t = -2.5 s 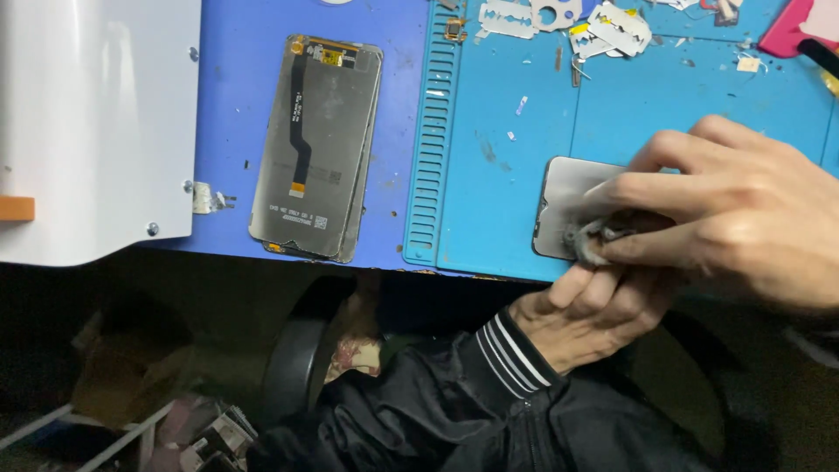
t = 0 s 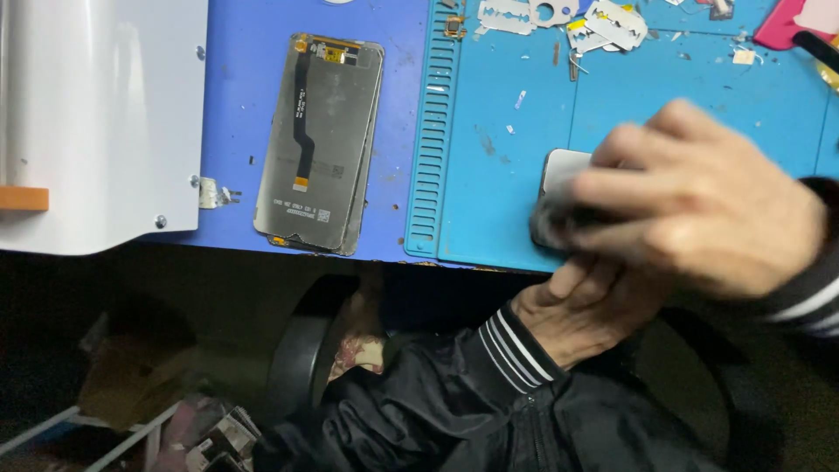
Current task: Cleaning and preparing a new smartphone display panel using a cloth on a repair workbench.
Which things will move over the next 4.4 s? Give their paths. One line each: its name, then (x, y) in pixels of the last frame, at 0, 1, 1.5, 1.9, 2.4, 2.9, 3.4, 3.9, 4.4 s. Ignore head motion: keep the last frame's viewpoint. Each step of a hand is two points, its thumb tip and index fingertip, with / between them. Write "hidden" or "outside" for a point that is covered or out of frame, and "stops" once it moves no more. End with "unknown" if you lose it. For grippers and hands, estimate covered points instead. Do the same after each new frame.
crumpled gray cleaning cloth: (558, 223) (823, 281) (692, 279) (614, 273) (584, 237) (583, 201) (579, 191) (572, 229) (570, 253)
left hand: (639, 299)/(665, 263) (599, 288)/(596, 252) (569, 293)/(546, 206) (537, 221)/(544, 213) (536, 227)/(544, 210) (534, 230)/(545, 209) (529, 234)/(541, 206) (526, 235)/(542, 209) (535, 232)/(550, 206)
right hand: (584, 234)/(569, 219) (799, 325)/(796, 275) (719, 310)/(675, 277) (634, 307)/(592, 273) (637, 255)/(571, 233) (602, 219)/(573, 183) (606, 199)/(575, 179) (589, 239)/(569, 220) (581, 272)/(571, 250)

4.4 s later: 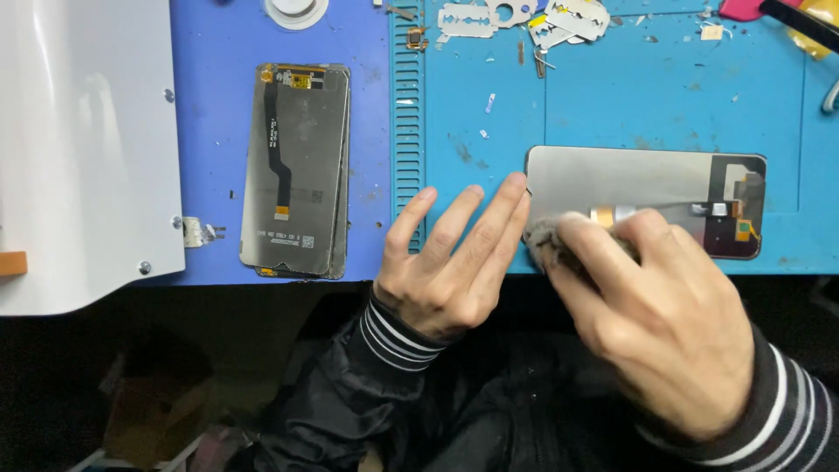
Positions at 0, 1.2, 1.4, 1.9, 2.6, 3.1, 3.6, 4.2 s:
crumpled gray cleaning cloth: (554, 244) (666, 248) (576, 238) (684, 208) (632, 194) (685, 187) (687, 162) (606, 168)
left hand: (515, 226)/(530, 198) (516, 208)/(523, 200) (515, 209)/(521, 200) (511, 206)/(520, 198) (514, 213)/(521, 200) (515, 212)/(520, 204) (508, 219)/(520, 199) (508, 224)/(519, 204)
right hand: (567, 262)/(556, 240) (723, 278)/(646, 248) (602, 248)/(564, 237) (728, 222)/(663, 200) (661, 212)/(608, 182) (698, 197)/(676, 191) (697, 178)/(665, 140) (638, 180)/(583, 154)

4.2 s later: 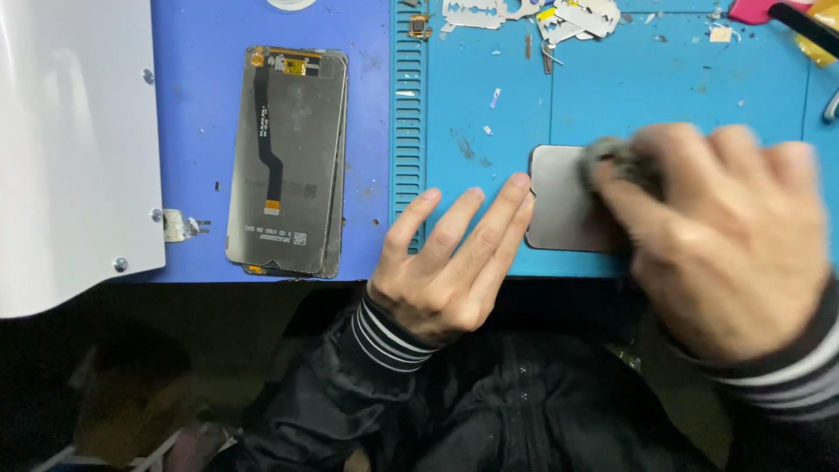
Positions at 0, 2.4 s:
left hand: (519, 225)/(529, 204) (747, 271)/(768, 171)
right hand: (649, 181)/(593, 154) outside

